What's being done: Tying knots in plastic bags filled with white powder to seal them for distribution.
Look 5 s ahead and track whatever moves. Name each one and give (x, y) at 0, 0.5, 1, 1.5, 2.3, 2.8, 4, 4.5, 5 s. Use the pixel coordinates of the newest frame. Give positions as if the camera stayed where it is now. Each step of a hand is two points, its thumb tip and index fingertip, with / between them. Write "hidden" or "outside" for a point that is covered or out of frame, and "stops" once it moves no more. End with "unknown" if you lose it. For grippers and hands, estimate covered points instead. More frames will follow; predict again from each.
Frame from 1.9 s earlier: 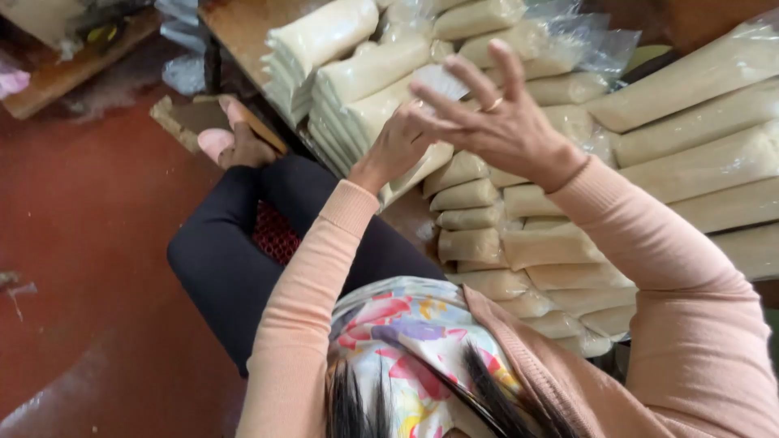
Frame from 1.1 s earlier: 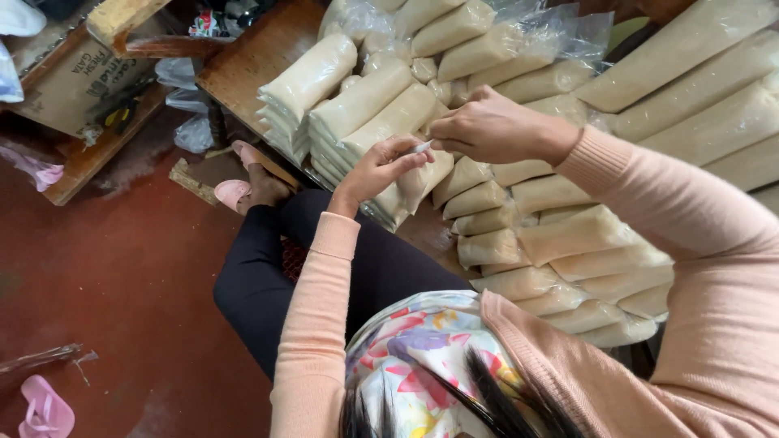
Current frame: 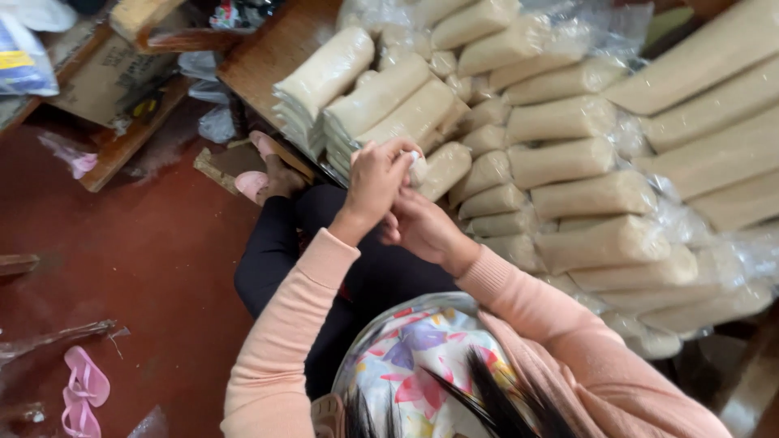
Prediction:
clear plastic bag of white powder: (413, 174) (414, 169) (415, 164) (416, 158) (414, 178) (420, 179) (412, 173) (410, 170) (422, 175)
left hand: (413, 155)/(420, 152) (418, 163)/(412, 171) (422, 147)/(427, 162) (418, 145)/(419, 155) (418, 165)/(417, 158) (428, 163)/(423, 159) (424, 145)/(424, 149) (423, 164)/(432, 138) (436, 163)/(431, 155)
right hand: (390, 190)/(382, 202) (409, 159)/(393, 173) (409, 156)/(404, 156) (416, 141)/(412, 145) (421, 167)/(424, 160) (430, 166)/(445, 148) (414, 148)/(419, 149) (426, 152)/(434, 150) (436, 156)/(438, 156)

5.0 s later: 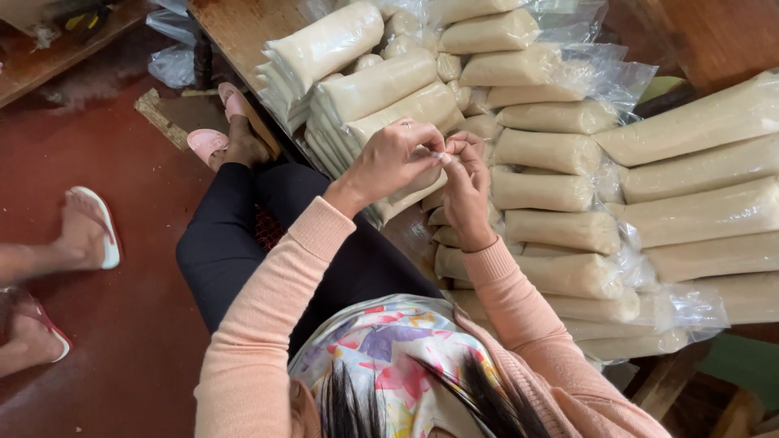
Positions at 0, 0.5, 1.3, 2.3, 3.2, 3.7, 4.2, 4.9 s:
clear plastic bag of white powder: (425, 174) (429, 175) (432, 175) (429, 176) (417, 195) (435, 192) (429, 193) (454, 186)
left hand: (442, 164)/(441, 155) (441, 159)/(439, 158) (434, 155)/(437, 158) (441, 156)/(444, 151) (433, 165)/(434, 166) (453, 216)/(447, 131) (451, 170)/(450, 151) (440, 230)/(421, 188)
right hand: (444, 157)/(444, 157) (448, 155)/(447, 153) (447, 151)/(451, 151) (436, 165)/(457, 128) (386, 220)/(398, 196) (422, 214)/(433, 192) (412, 218)/(426, 195) (465, 171)/(476, 159)

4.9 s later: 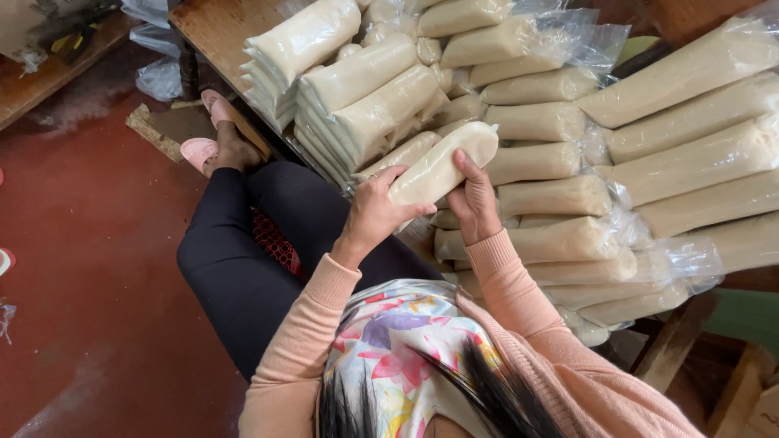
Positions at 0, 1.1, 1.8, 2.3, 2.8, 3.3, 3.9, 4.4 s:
clear plastic bag of white powder: (443, 165) (424, 174) (427, 170) (440, 132) (410, 157) (411, 160) (408, 155) (403, 160)
left hand: (432, 208)/(410, 169) (402, 186)/(378, 163) (399, 181)/(383, 170) (381, 128)/(399, 123) (391, 178)/(372, 153) (391, 188)/(383, 162) (383, 182)/(371, 154) (365, 175)/(344, 161)
right hand: (453, 151)/(463, 139) (444, 156)/(435, 152) (470, 152)/(446, 144) (499, 100)/(483, 95) (442, 129)/(442, 132) (442, 131)/(445, 128) (439, 125)/(444, 120) (383, 174)/(387, 143)

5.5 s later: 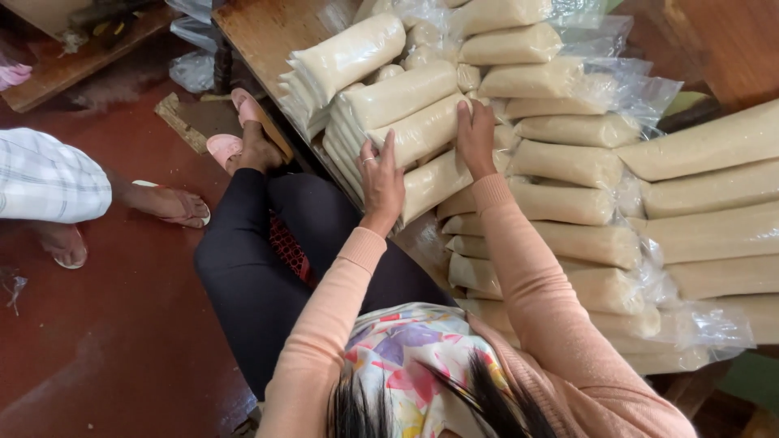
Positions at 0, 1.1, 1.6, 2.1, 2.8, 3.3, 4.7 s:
clear plastic bag of white powder: (441, 180) (430, 181) (431, 182) (429, 183) (429, 179) (426, 188) (426, 188)
left hand: (403, 170)/(391, 130) (415, 172)/(383, 190) (413, 175)/(385, 191) (404, 173)/(379, 178) (362, 139)/(357, 154) (390, 147)/(361, 155) (393, 166)/(350, 132)
right hand: (459, 101)/(464, 100) (463, 140)/(466, 140) (422, 150)/(439, 115) (403, 156)/(412, 121) (398, 159)/(411, 121) (428, 93)/(430, 62) outside

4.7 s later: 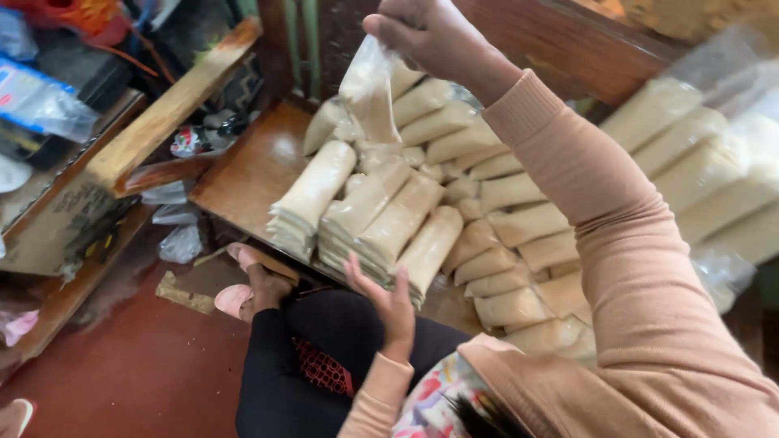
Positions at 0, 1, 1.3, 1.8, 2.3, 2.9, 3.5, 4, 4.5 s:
clear plastic bag of white powder: (374, 103) (549, 259) (519, 262) (501, 285) (546, 303) (449, 263) (451, 278) (423, 280) (432, 279)
left hand: (401, 270)/(353, 259) (514, 286)/(490, 231) (510, 299)/(488, 259) (510, 320)/(481, 256) (572, 311)/(556, 270) (383, 264)/(414, 257) (390, 310)/(429, 302) (353, 333)/(385, 317) (356, 288)/(384, 279)
right hand: (366, 22)/(400, 45) (680, 232)/(634, 230) (566, 209)/(550, 198) (514, 264)/(504, 255) (532, 307)/(525, 296) (539, 221)/(481, 219) (506, 213)/(467, 217) (481, 252)/(451, 258) (524, 218)/(515, 253)

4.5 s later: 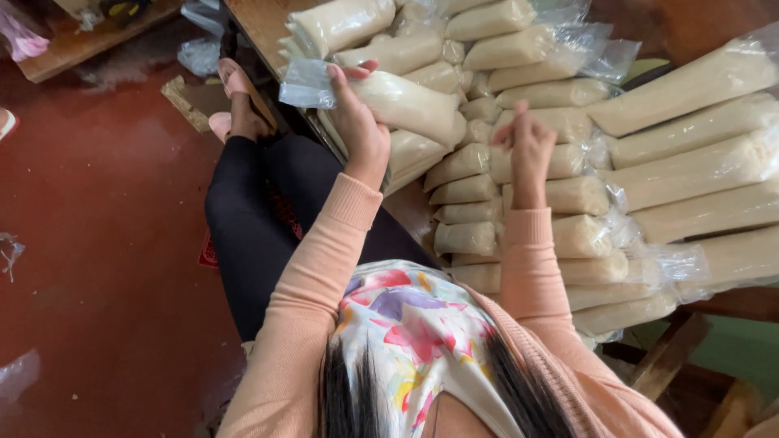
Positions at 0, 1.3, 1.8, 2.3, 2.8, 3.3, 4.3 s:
clear plastic bag of white powder: (404, 106) (394, 135) (409, 26) (406, 35) (420, 11) (408, 34) (404, 43)
left hand: (329, 69)/(359, 79) (330, 117)/(358, 111) outside outside (445, 28)/outside (443, 13)/(441, 9) outside/(425, 24)
right hand: (521, 103)/(496, 139) (359, 105)/(364, 73) outside outside outside outside outside

